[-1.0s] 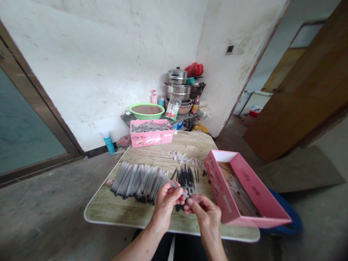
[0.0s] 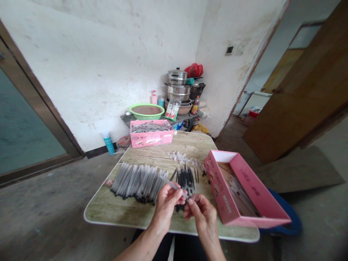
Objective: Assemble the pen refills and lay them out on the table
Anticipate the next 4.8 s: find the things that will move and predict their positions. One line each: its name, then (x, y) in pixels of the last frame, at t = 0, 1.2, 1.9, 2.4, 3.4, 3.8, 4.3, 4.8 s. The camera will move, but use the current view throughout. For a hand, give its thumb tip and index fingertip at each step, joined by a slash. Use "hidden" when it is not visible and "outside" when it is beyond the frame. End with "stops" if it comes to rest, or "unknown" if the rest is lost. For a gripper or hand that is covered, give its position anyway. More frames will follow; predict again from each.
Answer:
translucent pen barrel: (175, 186) (178, 189) (200, 192) (198, 192) (181, 190) (182, 193) (181, 196) (181, 189)
left hand: (182, 189)/(180, 188) (185, 191)/(183, 189) (174, 165)/(175, 162) unknown
right hand: (191, 199)/(189, 204) (193, 198)/(190, 210) (210, 206)/(209, 216) (210, 206)/(208, 216) (195, 209)/(194, 222) (191, 209)/(189, 208) (192, 210)/(190, 223) (191, 203)/(186, 210)

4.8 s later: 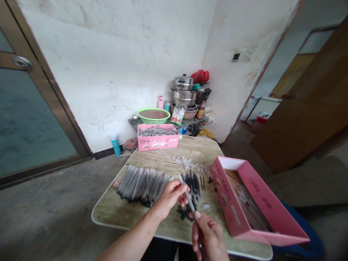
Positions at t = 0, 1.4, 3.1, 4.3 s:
translucent pen barrel: hidden hidden (250, 189) (202, 198)
thin pen refill: hidden (175, 188) (174, 185) (177, 196)
left hand: (185, 182)/(187, 186) (157, 172)/(158, 167) (177, 188)/(179, 185) (177, 189)/(178, 193)
right hand: (198, 211)/(192, 219) (229, 215)/(227, 228) (258, 200)/(258, 204) (205, 199)/(205, 203)

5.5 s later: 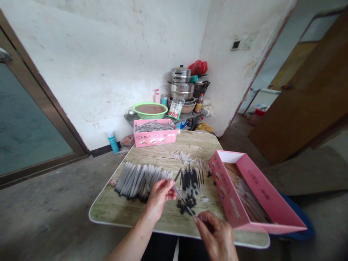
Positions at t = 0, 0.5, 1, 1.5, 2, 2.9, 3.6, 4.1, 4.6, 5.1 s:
translucent pen barrel: (182, 198) (168, 184) (172, 187) (182, 191) (182, 190) (180, 191) (182, 192) stops
small black pen tip: hidden hidden (195, 209) (199, 210) (199, 207) (197, 202) hidden hidden hidden hidden
left hand: (174, 183)/(176, 186) (170, 179)/(170, 180) (174, 182)/(174, 183) (181, 186)/(182, 187) (181, 185)/(181, 186) (182, 188)/(181, 188) (183, 190)/(183, 190) stops
right hand: (196, 217)/(198, 229) (199, 211)/(195, 213) (198, 211)/(196, 213) (201, 213)/(202, 209) (202, 206)/(202, 208) (198, 205)/(198, 203) (201, 201)/(199, 216) (201, 204)/(200, 218) (201, 202)/(199, 215) (204, 201)/(200, 215)

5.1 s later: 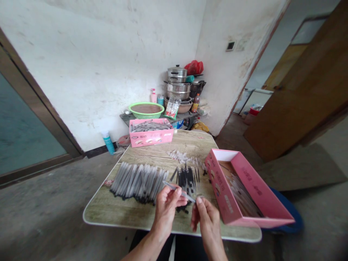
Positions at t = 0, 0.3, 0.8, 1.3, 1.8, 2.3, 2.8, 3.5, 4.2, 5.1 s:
translucent pen barrel: (179, 191) (178, 191) (180, 192) (180, 192) (181, 193) (181, 193) (182, 192) (183, 193) (211, 189) (184, 198)
small clear pen cap: (200, 197) (200, 197) (200, 197) (200, 197) (200, 197) (200, 197) (200, 197) (200, 197) (196, 191) (175, 176)
left hand: (180, 189)/(180, 189) (179, 188)/(179, 188) (180, 188)/(180, 189) (181, 189)/(181, 190) (181, 189)/(181, 189) (182, 189)/(182, 190) (181, 189)/(181, 189) (184, 190)/(185, 191) (195, 189)/(197, 191) (174, 173)/(174, 170)
right hand: (198, 199)/(195, 212) (199, 199)/(192, 203) (199, 197)/(193, 212) (200, 197)/(194, 213) (200, 198)/(195, 213) (202, 198)/(194, 212) (201, 198)/(194, 212) (201, 199)/(197, 213) (215, 205)/(214, 212) (194, 218)/(195, 226)

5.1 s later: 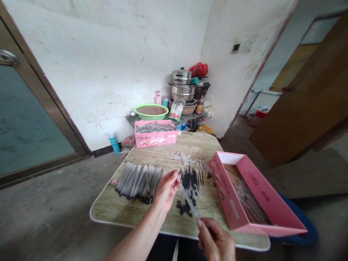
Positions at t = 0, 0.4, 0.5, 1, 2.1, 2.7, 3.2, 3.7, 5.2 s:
thin pen refill: hidden hidden hidden hidden (173, 185) (173, 185) hidden hidden (186, 208)
small clear pen cap: (179, 178) (180, 181) (179, 181) (181, 184) hidden hidden hidden hidden hidden
left hand: (178, 174)/(178, 172) (179, 177)/(179, 175) (179, 178)/(180, 175) (181, 180)/(183, 178) (161, 171)/(161, 169) (166, 173)/(167, 167) (179, 179)/(181, 178) (177, 179)/(178, 177) (194, 201)/(192, 196)
right hand: (199, 222)/(199, 230) (196, 218)/(195, 224) (194, 217)/(193, 220) (195, 218)/(193, 232) (202, 215)/(199, 223) (199, 210)/(195, 207) (237, 195)/(234, 191) unknown

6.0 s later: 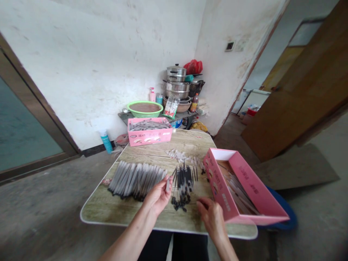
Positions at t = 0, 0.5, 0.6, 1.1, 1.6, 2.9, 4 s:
translucent pen barrel: (168, 186) (173, 183) (173, 183) (180, 184) (180, 185) (176, 184) (177, 186)
right hand: (198, 200)/(196, 204) (190, 202)/(186, 205) (190, 202)/(187, 205) (198, 196)/(197, 196) (195, 194)/(194, 190) (193, 195)/(193, 192) (196, 194)/(194, 201)

